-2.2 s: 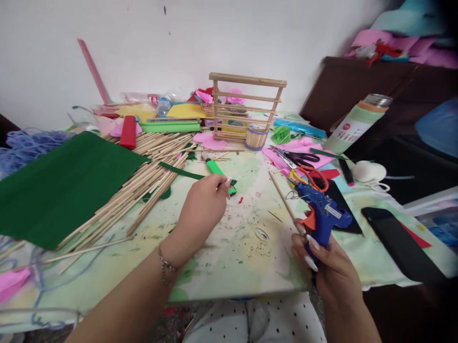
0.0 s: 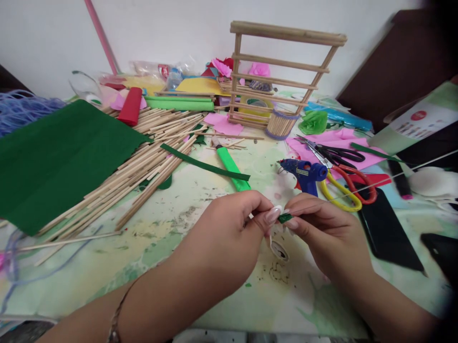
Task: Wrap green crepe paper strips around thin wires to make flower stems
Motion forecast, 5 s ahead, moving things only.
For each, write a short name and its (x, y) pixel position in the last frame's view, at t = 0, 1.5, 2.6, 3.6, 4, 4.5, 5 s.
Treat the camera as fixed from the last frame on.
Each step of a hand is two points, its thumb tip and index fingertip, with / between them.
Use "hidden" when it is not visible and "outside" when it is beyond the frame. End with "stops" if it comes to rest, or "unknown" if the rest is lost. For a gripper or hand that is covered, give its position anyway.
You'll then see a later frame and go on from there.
thin wire wrapped in green crepe paper: (284, 218) (291, 213) (284, 201) (295, 210) (312, 234) (307, 229) (331, 236)
left hand: (274, 213)/(268, 235) (255, 223)/(281, 227) (262, 223)/(276, 203) (272, 216)/(272, 202) (267, 234)/(284, 240) (274, 232)/(287, 241) (292, 237)/(304, 247)
right hand: (282, 220)/(288, 218) (288, 218)/(296, 218) (289, 221)/(292, 196) (301, 219)/(299, 209) (308, 240)/(312, 228) (295, 237)/(301, 222) (334, 236)/(343, 229)

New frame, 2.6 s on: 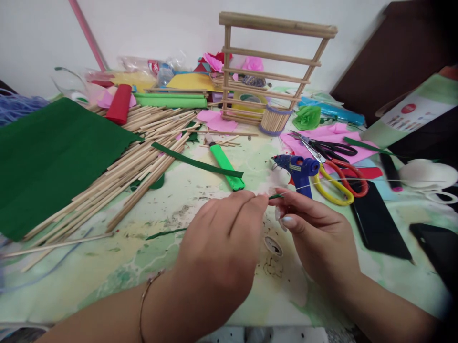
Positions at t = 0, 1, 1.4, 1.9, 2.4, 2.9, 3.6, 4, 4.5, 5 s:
thin wire wrapped in green crepe paper: (275, 197) (285, 206) (301, 229) (297, 223) (320, 229) (308, 203) (303, 191) (300, 189) (314, 223) (302, 212)
left hand: (252, 220)/(266, 199) (263, 212)/(262, 198) (258, 231)/(274, 235) (264, 228)/(277, 237) (282, 232)/(294, 242) (283, 229)/(283, 216) (273, 222)/(277, 217) (276, 219)/(278, 238) (285, 250)/(294, 233) (277, 235)/(283, 220)
right hand: (280, 216)/(283, 192) (292, 214)/(289, 204) (298, 235)/(301, 223) (286, 232)/(291, 217) (322, 230)/(331, 223) (292, 216)/(295, 189) (366, 179)/(373, 211) (334, 191)/(325, 201) (309, 220)/(318, 228) (291, 218)/(296, 207)

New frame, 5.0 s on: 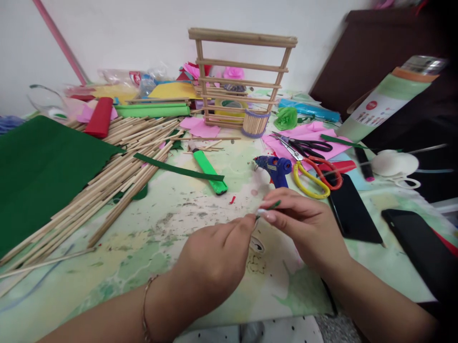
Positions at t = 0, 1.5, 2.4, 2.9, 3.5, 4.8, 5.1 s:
thin wire wrapped in green crepe paper: (270, 209) (270, 211) (274, 226) (269, 225) (270, 218) stops
left hand: (249, 232)/(255, 218) (256, 234)/(259, 234) (262, 243)/(266, 243) (256, 244)/(263, 230) (259, 231)/(266, 243) (255, 233)/(261, 243) (257, 235)/(262, 240)
right hand: (261, 215)/(263, 205) (273, 212)/(271, 200) (284, 211)/(286, 218) (271, 212)/(281, 222) (278, 202)/(279, 211) (294, 195)/(278, 192) (281, 194)/(279, 207)

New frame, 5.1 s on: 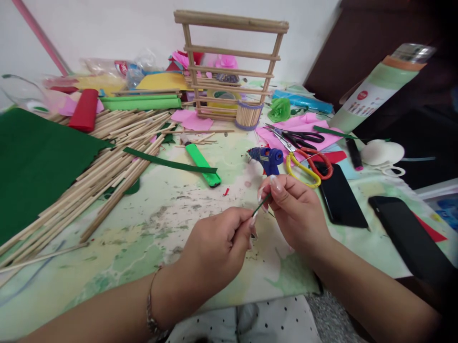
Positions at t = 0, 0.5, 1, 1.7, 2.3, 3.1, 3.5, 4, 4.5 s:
thin wire wrapped in green crepe paper: (260, 205) (260, 206) (260, 202) (266, 197) (263, 190) (268, 191) (269, 195) (272, 180) (265, 165)
left hand: (248, 223)/(254, 228) (247, 222)/(252, 229) (247, 218)/(252, 227) (259, 212)/(260, 216) (251, 207)/(250, 217) (250, 211)/(251, 221) (252, 211)/(252, 224) (245, 188)/(241, 206) (222, 158)/(226, 172)
right hand: (270, 182)/(269, 195) (267, 186)/(261, 195) (272, 182)/(257, 184) (278, 169)/(276, 183) (311, 152)/(280, 161) (303, 160)/(299, 168) (302, 156)/(296, 170) (335, 142)/(314, 157) (347, 142)/(331, 155)

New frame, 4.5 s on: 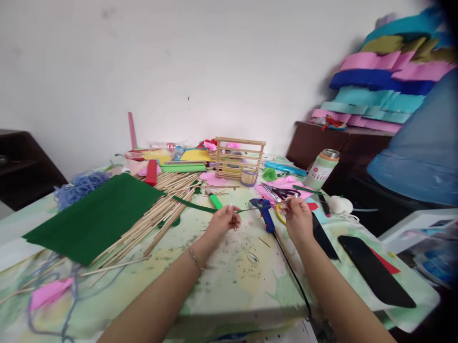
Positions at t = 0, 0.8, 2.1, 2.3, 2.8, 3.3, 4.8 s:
thin wire wrapped in green crepe paper: (259, 208) (251, 234) (213, 240) (214, 239) (210, 234) (205, 232) (248, 259)
left hand: (237, 204)/(238, 212) (226, 216)/(235, 218) (237, 244)/(237, 252) (239, 246)/(241, 254) (227, 238)/(230, 247) (215, 237)/(212, 254) (220, 241)/(227, 247)
right hand: (292, 197)/(292, 204) (264, 235)/(258, 233) (272, 256)/(269, 262) (273, 257)/(269, 261) (263, 260)/(257, 266) (285, 262)/(264, 278) (257, 258)/(246, 258)

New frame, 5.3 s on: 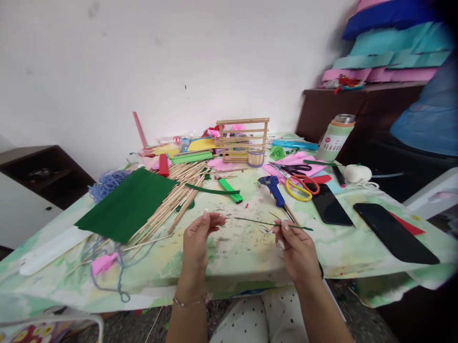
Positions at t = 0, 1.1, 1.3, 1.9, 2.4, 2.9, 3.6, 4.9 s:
thin wire wrapped in green crepe paper: (263, 223) (257, 224) (256, 223) (253, 223) (260, 227) (271, 230) (270, 240) (248, 221)
left hand: (210, 211)/(217, 215) (229, 215)/(227, 220) (227, 214)/(226, 221) (217, 213)/(219, 220) (212, 214)/(169, 214) (252, 230)/(257, 238) (252, 234)/(263, 242) (254, 220)/(257, 231)
right hand: (283, 223)/(280, 222) (291, 222)/(292, 228) (290, 221)/(290, 229) (293, 222)/(288, 224) (297, 221)/(294, 228) (294, 223)/(279, 223) (284, 236)/(283, 239) (256, 242)/(257, 254)

